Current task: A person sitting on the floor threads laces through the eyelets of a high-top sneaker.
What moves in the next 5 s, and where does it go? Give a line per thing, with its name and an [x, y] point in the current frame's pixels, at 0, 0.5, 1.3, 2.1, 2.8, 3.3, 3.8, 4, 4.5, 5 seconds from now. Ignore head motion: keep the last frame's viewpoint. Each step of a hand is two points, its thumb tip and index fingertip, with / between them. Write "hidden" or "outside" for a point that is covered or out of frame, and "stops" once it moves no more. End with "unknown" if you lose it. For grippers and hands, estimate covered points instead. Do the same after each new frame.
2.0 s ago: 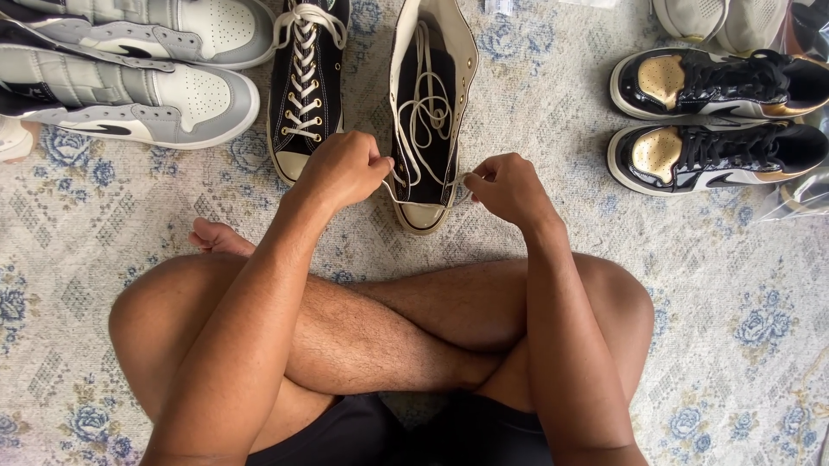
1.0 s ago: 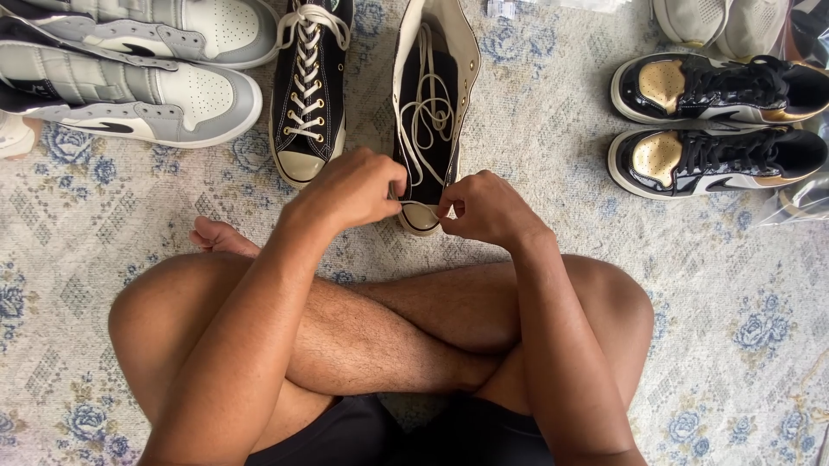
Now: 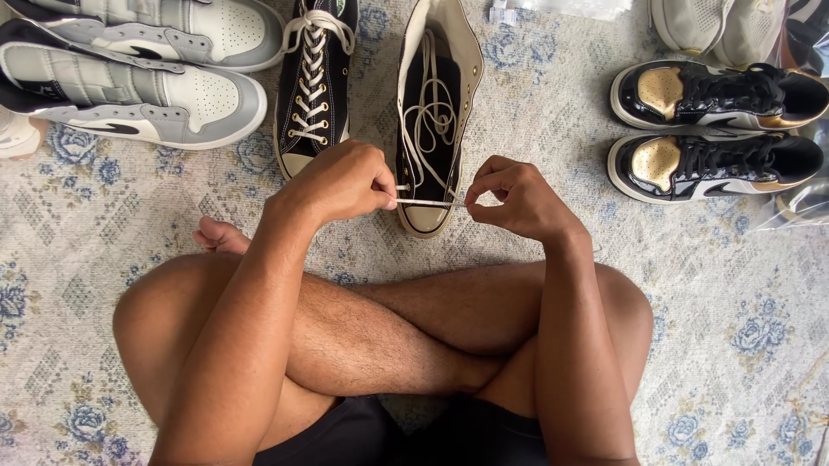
white shoelace: [429, 153] [429, 138] [437, 135] [448, 135] [434, 138] [434, 133] [439, 132] [439, 127] stops
left hand: [384, 205]/[382, 211] [416, 183]/[410, 183] [430, 148]/[433, 155] [430, 140]/[437, 128] [415, 188]/[403, 188] [421, 171]/[421, 174] [425, 171]/[428, 170] [430, 165]/[435, 163] [425, 162]/[425, 166] [431, 163]/[430, 173]
right hand: [466, 215]/[468, 205] [443, 177]/[444, 177] [446, 160]/[448, 157] [461, 151]/[459, 142] [447, 192]/[449, 185] [440, 179]/[436, 175] [443, 170]/[441, 170] stops

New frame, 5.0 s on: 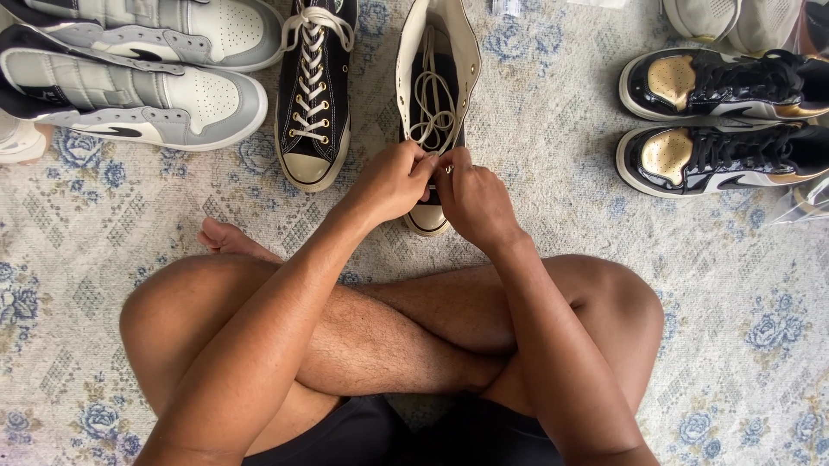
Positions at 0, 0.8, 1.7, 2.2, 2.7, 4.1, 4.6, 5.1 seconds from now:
white shoelace: [434, 124] [455, 135] [526, 376] [553, 381] [551, 372] [588, 393] [654, 432] [671, 432]
left hand: [429, 166]/[428, 175] [444, 161]/[448, 171] [668, 332]/[659, 318] [799, 318]/[727, 322] unknown
right hand: [443, 175]/[444, 171] [466, 166]/[462, 166] [664, 324]/[612, 303] [768, 341]/[709, 298] [820, 311]/[755, 280] unknown

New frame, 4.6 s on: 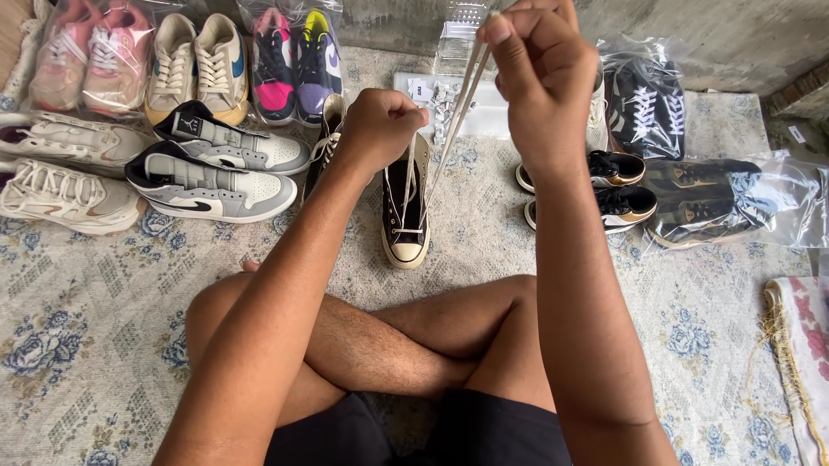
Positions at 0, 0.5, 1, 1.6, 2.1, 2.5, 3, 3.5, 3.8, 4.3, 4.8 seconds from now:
white shoelace: [443, 142] [438, 129] [438, 143] [430, 137] [428, 127] [428, 125] [431, 123] [433, 124] [432, 123] [432, 127] [425, 135]
left hand: [420, 115]/[419, 127] [414, 142]/[413, 151] [418, 105]/[423, 122] [433, 47]/[436, 56] [433, 22]/[438, 31] [432, 15]/[439, 16] [436, 17]/[435, 23] [384, 80]/[385, 80] [375, 111]/[376, 111] [436, 34]/[433, 35] [435, 53]/[433, 70]
right hand: [496, 26]/[487, 44] outside/[504, 6] [485, 23]/[476, 37] [463, 51]/[458, 70] [457, 34]/[451, 46] [455, 42]/[447, 50] [460, 26]/[453, 42] [463, 25]/[456, 43] [470, 22]/[462, 34] [460, 20]/[453, 37] [449, 60]/[446, 69]

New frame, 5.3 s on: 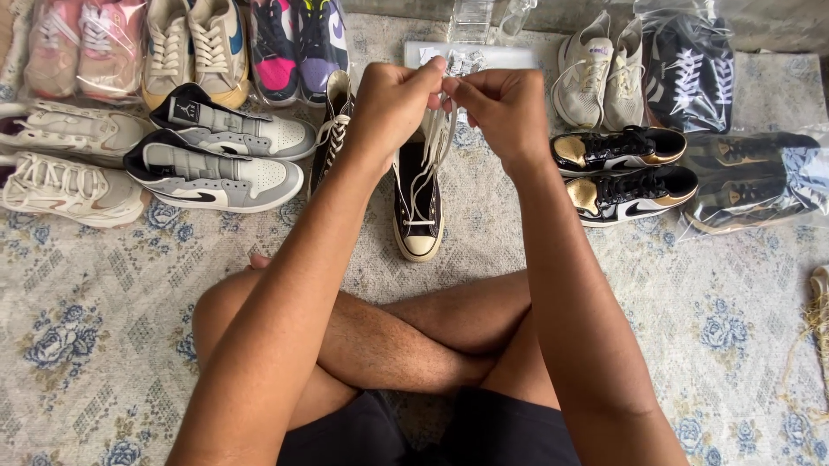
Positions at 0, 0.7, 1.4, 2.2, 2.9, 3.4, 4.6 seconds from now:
white shoelace: [434, 145] [427, 151] [414, 164] [416, 171] [417, 169] [415, 166] [413, 161]
left hand: [439, 68]/[440, 99] [431, 130]/[443, 101] [408, 150]/[421, 144] [405, 157]/[415, 147] [403, 157]/[411, 148] [405, 156]/[413, 146] [356, 100]/[359, 94]
right hand: [447, 87]/[448, 91] [439, 120]/[433, 128] [417, 149]/[415, 157] [421, 160]/[415, 163] [419, 155]/[415, 159] [420, 144]/[417, 154] [484, 220]/[480, 230]

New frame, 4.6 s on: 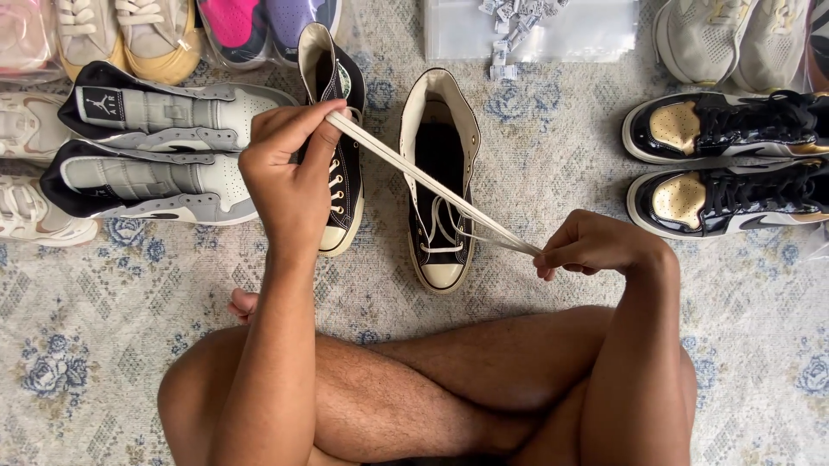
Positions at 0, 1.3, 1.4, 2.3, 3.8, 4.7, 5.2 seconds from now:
white shoelace: [443, 197] [453, 209] [453, 208] [440, 215] [430, 213] [427, 204] [440, 212]
left hand: [340, 116]/[344, 105] [419, 167]/[415, 152] [420, 169]/[426, 157] [430, 181]/[437, 164] [421, 165]/[424, 172] [408, 149]/[411, 153] [431, 166]/[430, 160]
right hand: [545, 264]/[536, 276] [475, 165]/[469, 173] [472, 164]/[468, 171] [452, 182]/[446, 177] [438, 193]/[434, 217] [437, 213]/[432, 234] [465, 171]/[456, 195]

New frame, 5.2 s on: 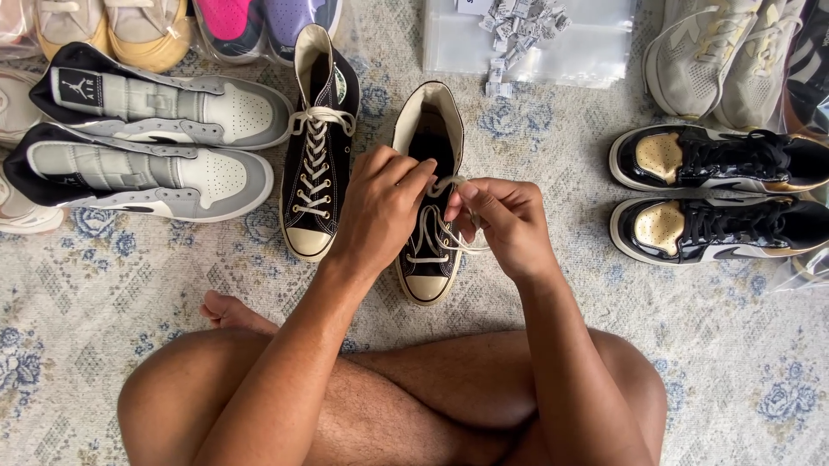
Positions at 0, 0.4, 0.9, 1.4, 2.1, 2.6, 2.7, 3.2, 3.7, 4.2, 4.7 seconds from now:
left hand: [431, 177]/[430, 171] [406, 175]/[414, 166] [415, 165]/[423, 165] [391, 146]/[403, 148] [420, 163]/[424, 168] [440, 193]/[448, 138] [459, 203]/[463, 151] [435, 174]/[443, 177] [418, 166]/[427, 163] stops
right hand: [467, 185]/[457, 208] [467, 187]/[455, 209] [450, 194]/[440, 219] [450, 214]/[442, 247] [489, 253]/[479, 283] [483, 189]/[468, 210] [478, 194]/[463, 216] [452, 205]/[436, 224] [458, 208]/[443, 233] [458, 215]/[443, 237] [463, 230]/[450, 255]

